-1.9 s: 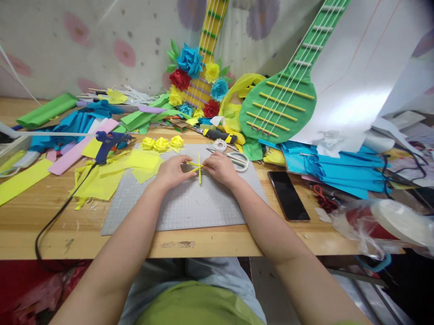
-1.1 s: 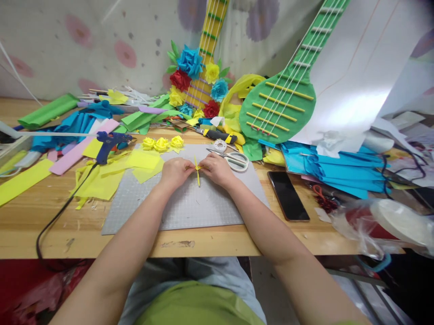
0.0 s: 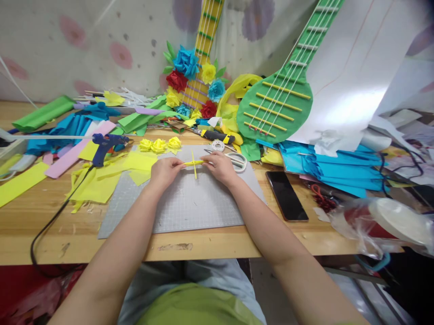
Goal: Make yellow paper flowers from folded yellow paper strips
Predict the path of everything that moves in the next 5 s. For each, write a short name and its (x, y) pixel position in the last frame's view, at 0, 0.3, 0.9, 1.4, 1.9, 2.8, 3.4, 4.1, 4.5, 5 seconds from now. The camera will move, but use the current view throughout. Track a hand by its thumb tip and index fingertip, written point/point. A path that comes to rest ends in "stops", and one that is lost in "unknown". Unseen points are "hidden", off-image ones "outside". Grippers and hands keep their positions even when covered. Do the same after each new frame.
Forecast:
left hand: (184, 165)/(183, 165) (182, 164)/(180, 165) (178, 157)/(178, 160) (169, 155)/(169, 152) (174, 154)/(174, 156) (184, 168)/(184, 160) (192, 169)/(189, 160) (188, 169)/(194, 164) (187, 170)/(192, 168) (184, 166)/(190, 161)
right hand: (204, 163)/(200, 159) (201, 166)/(199, 157) (206, 163)/(200, 157) (209, 159)/(206, 156) (234, 146)/(231, 148) (202, 164)/(205, 164) (195, 168)/(193, 168) (199, 165)/(197, 164) (205, 161)/(203, 158) (199, 165)/(197, 162)

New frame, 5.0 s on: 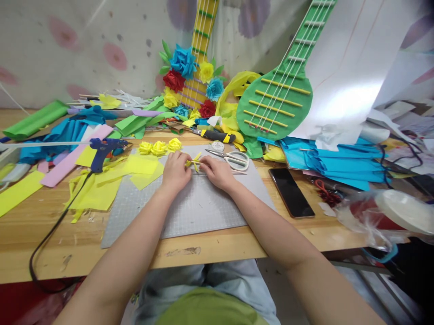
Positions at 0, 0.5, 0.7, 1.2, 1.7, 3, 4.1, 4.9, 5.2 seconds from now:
left hand: (186, 168)/(192, 162) (200, 169)/(198, 167) (195, 170)/(196, 167) (195, 172)/(196, 169) (193, 171)/(196, 167) (195, 168)/(198, 160) stops

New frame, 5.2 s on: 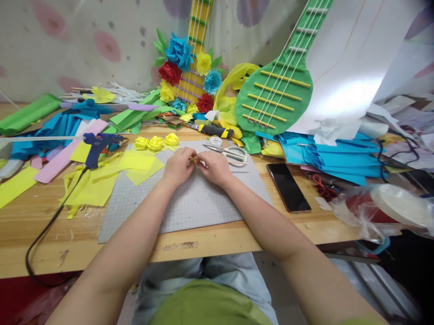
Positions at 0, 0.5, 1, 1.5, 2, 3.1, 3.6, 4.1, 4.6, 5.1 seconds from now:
left hand: (191, 162)/(196, 158) (193, 164)/(194, 152) (190, 165)/(195, 154) (190, 166)/(194, 156) (192, 168)/(194, 159) (193, 164)/(193, 161) (193, 163)/(194, 163) (192, 166)/(191, 167) stops

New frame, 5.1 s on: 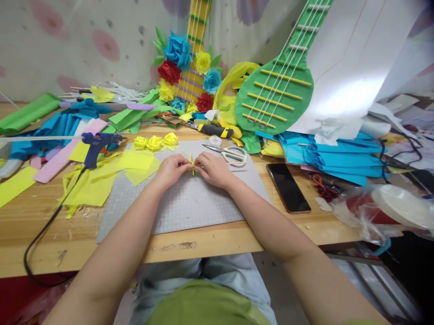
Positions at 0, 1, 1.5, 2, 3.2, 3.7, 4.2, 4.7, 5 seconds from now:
folded yellow paper strip star: (193, 165) (193, 166) (193, 165) (194, 165) (194, 159) (194, 158) (192, 152) stops
left hand: (192, 166)/(190, 167) (194, 164)/(191, 168) (194, 166)/(191, 166) (194, 165)/(190, 166) (195, 162)/(192, 161) (191, 160)/(191, 159) (192, 155)/(193, 159) (193, 154)/(191, 158) (191, 157)/(190, 159)
right hand: (196, 167)/(195, 166) (197, 166)/(196, 165) (197, 164)/(196, 165) (198, 165)/(196, 165) (199, 159)/(197, 160) (200, 158)/(198, 159) (198, 157)/(196, 157) (194, 159)/(193, 161) (198, 158)/(198, 149)

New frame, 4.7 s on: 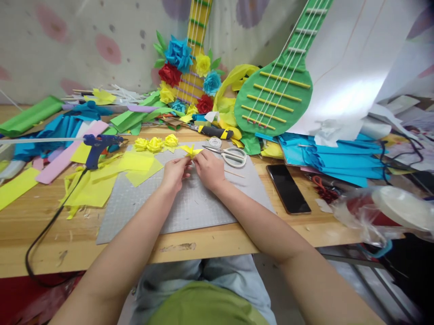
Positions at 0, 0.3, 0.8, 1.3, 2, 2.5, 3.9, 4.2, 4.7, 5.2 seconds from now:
thin wooden stick: (218, 170) (213, 169) (210, 178) (211, 182) (210, 184) (215, 184) (215, 183) (213, 176) (203, 171) (199, 165)
left hand: (193, 156)/(191, 160) (191, 158)/(190, 160) (194, 157)/(190, 158) (195, 158)/(192, 159) (195, 158)/(192, 157) (199, 157)/(196, 158) (197, 157)/(195, 159) (193, 155)/(189, 157) (184, 154)/(183, 154) (185, 156)/(186, 152)
right hand: (194, 160)/(193, 162) (197, 159)/(198, 151) (197, 160)/(198, 157) (198, 162)/(202, 150) (197, 163)/(201, 153) (198, 157)/(202, 153) (197, 156)/(201, 153) (194, 159)/(200, 156) (192, 166)/(201, 169) (195, 162)/(201, 171)

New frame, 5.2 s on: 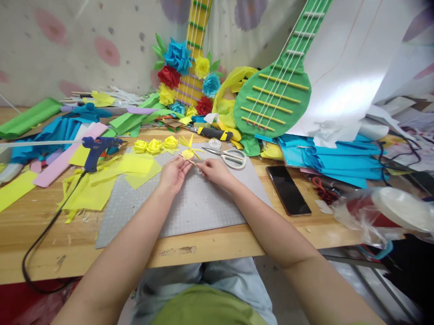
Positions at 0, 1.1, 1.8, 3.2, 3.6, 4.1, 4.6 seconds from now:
left hand: (185, 158)/(186, 154) (182, 154)/(179, 155) (182, 157)/(179, 156) (186, 158)/(184, 157) (186, 163)/(180, 156) (185, 161)/(185, 158) (184, 161)/(183, 162)

